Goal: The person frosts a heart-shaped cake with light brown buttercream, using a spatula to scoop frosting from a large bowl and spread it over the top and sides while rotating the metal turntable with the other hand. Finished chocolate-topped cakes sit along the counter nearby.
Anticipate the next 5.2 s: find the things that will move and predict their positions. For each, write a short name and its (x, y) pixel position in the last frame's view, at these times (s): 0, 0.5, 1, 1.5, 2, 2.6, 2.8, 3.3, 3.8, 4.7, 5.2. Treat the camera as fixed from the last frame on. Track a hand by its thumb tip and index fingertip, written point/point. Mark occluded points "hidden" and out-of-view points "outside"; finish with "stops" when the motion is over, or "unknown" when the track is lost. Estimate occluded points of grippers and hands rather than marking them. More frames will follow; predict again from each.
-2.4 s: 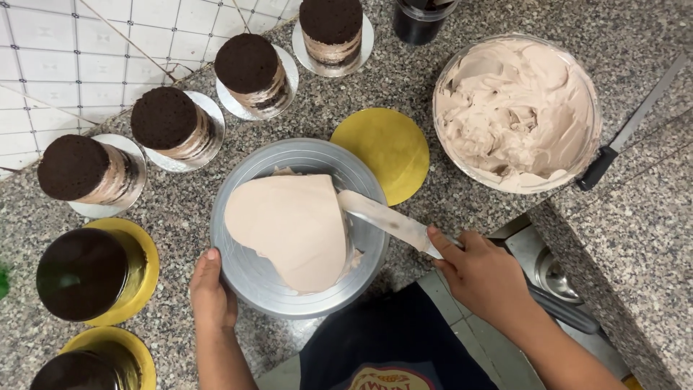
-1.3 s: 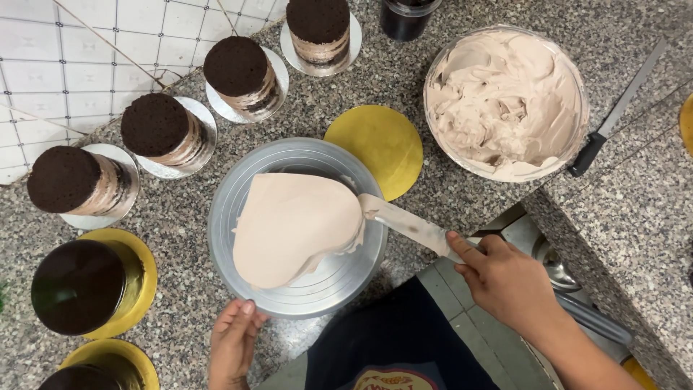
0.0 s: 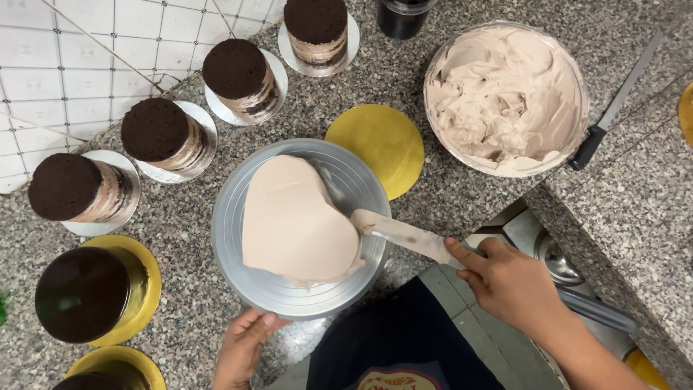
long icing spatula with black handle: (476, 262) (483, 262) (474, 267) (476, 288) (592, 250) (515, 226) (512, 262) (500, 253) (569, 307) (657, 219) (640, 200)
round metal cake turntable: (301, 229) (308, 226) (307, 224) (307, 223) (308, 228) (301, 234) (291, 234) (298, 240) (379, 226) stops
left hand: (269, 315)/(278, 305) (255, 308)/(265, 303) (263, 313)/(273, 303) (271, 316)/(278, 302) (303, 325)/(304, 303) (309, 307)/(309, 296) (307, 306)/(310, 296) (310, 302)/(316, 295) (318, 268)/(320, 267) (568, 270)/(555, 265) (501, 338)/(492, 328)
right hand: (461, 273)/(444, 238) (468, 277)/(455, 239) (460, 280)/(445, 244) (473, 305)/(448, 264) (566, 260)/(595, 235) (516, 262)/(513, 221) (516, 308)/(509, 260) (487, 259)/(493, 213) (573, 332)/(567, 283) (674, 242)/(647, 213) (626, 198)/(618, 167)

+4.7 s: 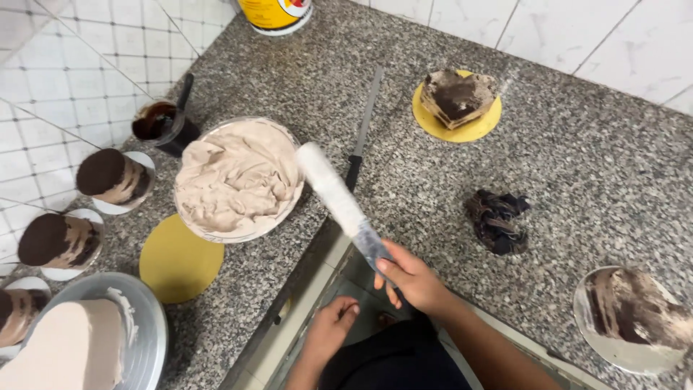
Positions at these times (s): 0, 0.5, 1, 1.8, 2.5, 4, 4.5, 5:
long icing spatula with black handle: (370, 247) (366, 232) (382, 266) (564, 339) (571, 336) (497, 345) (509, 288) (350, 304)
dark crumpled cloth: (497, 221) (497, 221) (497, 221) (498, 209) (488, 208) (437, 214) (355, 347) outside
left hand: (356, 309)/(354, 305) outside/(338, 383) outside (494, 212)/(491, 202) (512, 169)/(503, 167) (451, 202)/(446, 198) (370, 349)/(351, 324) outside
right hand: (381, 264)/(371, 242) (350, 237)/(337, 213) (397, 280)/(378, 257) (558, 370)/(553, 342) (564, 364)/(557, 338) (492, 347)/(495, 351) (502, 314)/(496, 325) (362, 320)/(361, 317)

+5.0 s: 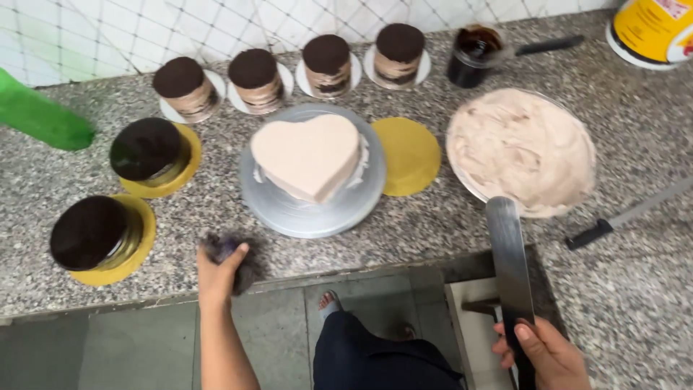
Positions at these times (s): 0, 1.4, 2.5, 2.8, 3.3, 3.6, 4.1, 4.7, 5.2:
long icing spatula with black handle: (516, 303) (232, 46) (231, 71) (226, 79) (231, 99) (236, 114) (230, 125) (230, 117) (248, 99)
round metal cake turntable: (313, 171) (327, 181) stops
heart-shaped frosted cake: (309, 156) (319, 174) (320, 176) (319, 177) (318, 176) (322, 171) (321, 159) (315, 168) (315, 170)
dark crumpled cloth: (231, 261) (221, 244) stops
left hand: (243, 246)/(215, 235) (272, 225)/(279, 220) (270, 225)/(276, 222) (270, 225)/(277, 221) (271, 224)/(278, 220) (286, 230)/(292, 224) (275, 225)/(280, 219) (267, 220)/(273, 216) (282, 228)/(285, 220)
right hand: (523, 325)/(509, 321) (232, 108)/(219, 101) (246, 126)/(243, 115) (244, 142)/(242, 127) (243, 156)/(244, 145) (249, 169)/(248, 161) (244, 176)/(242, 163) (245, 162)/(244, 153) (258, 155)/(262, 146)

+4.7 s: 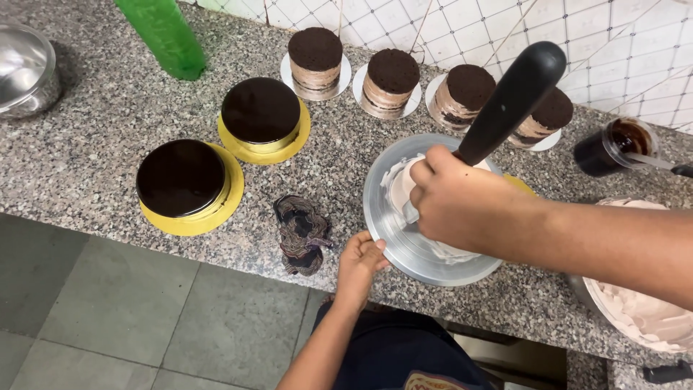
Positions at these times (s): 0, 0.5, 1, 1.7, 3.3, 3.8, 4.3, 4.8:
long icing spatula with black handle: (463, 158) (492, 148) (495, 151) (453, 179) (675, 311) (606, 238) (515, 140) (482, 83)
left hand: (381, 241)/(382, 235) (393, 254)/(391, 243) (387, 245)/(390, 243) (396, 257)/(396, 245) (391, 251)/(389, 249) (387, 257)/(388, 258) (390, 251)/(394, 256) (401, 264)/(408, 263)
right hand: (461, 211)/(463, 201) (473, 207)/(486, 201) (473, 213)/(480, 210) (452, 233)/(462, 220) (660, 347)/(666, 317) unknown

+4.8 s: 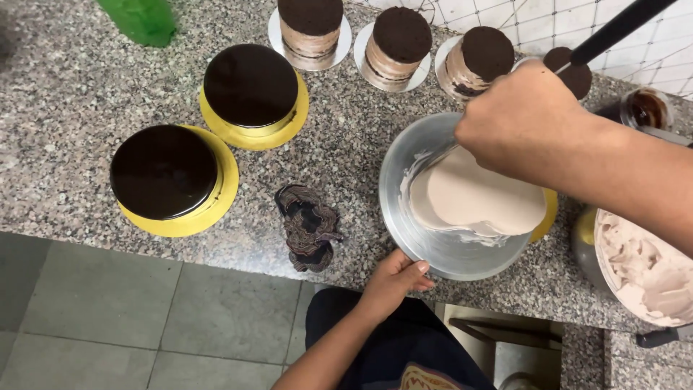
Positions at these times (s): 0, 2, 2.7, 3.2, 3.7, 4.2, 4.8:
long icing spatula with black handle: (558, 74) outside (590, 349) (610, 210) (562, 80) (559, 99) (557, 145)
left hand: (423, 262)/(427, 258) (406, 247)/(407, 244) (409, 252)/(410, 250) (417, 252)/(417, 251) (417, 254)/(418, 251) (416, 252)/(417, 250) (414, 248)/(414, 247)
right hand: (492, 139)/(511, 145) (690, 297)/(670, 308) (560, 358)/(599, 342) (654, 247)/(624, 204) (509, 146)/(513, 138) (514, 166)/(526, 157) (523, 210)/(523, 201)

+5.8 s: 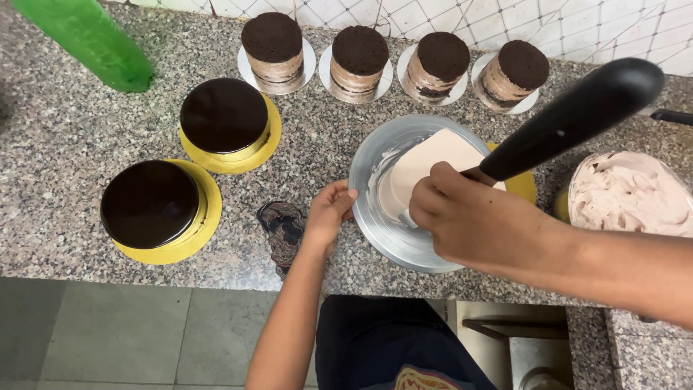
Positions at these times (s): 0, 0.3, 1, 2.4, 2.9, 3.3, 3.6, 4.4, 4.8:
long icing spatula with black handle: (485, 173) (552, 186) (652, 356) (522, 131) (453, 106) (449, 117) (452, 136) (448, 174) (438, 179)
heart-shaped frosted cake: (439, 178) (436, 179) (442, 194) (432, 192) (431, 198) (431, 198) (434, 191) (437, 185) (439, 185)
left hand: (354, 191)/(358, 184) (354, 201)/(356, 196) (384, 262)/(388, 258) (397, 264)/(402, 261) (393, 263)/(398, 259) (391, 262)/(397, 259) (388, 261)/(394, 258) (378, 248)/(380, 243) (381, 253)/(379, 239)
right hand: (484, 206)/(482, 205) (550, 228)/(520, 222) (648, 381)/(653, 358) (468, 185)/(454, 171) (429, 179)/(440, 162) (433, 185)/(444, 173) (439, 196)/(447, 189) (445, 230)/(446, 211) (440, 228)/(441, 212)

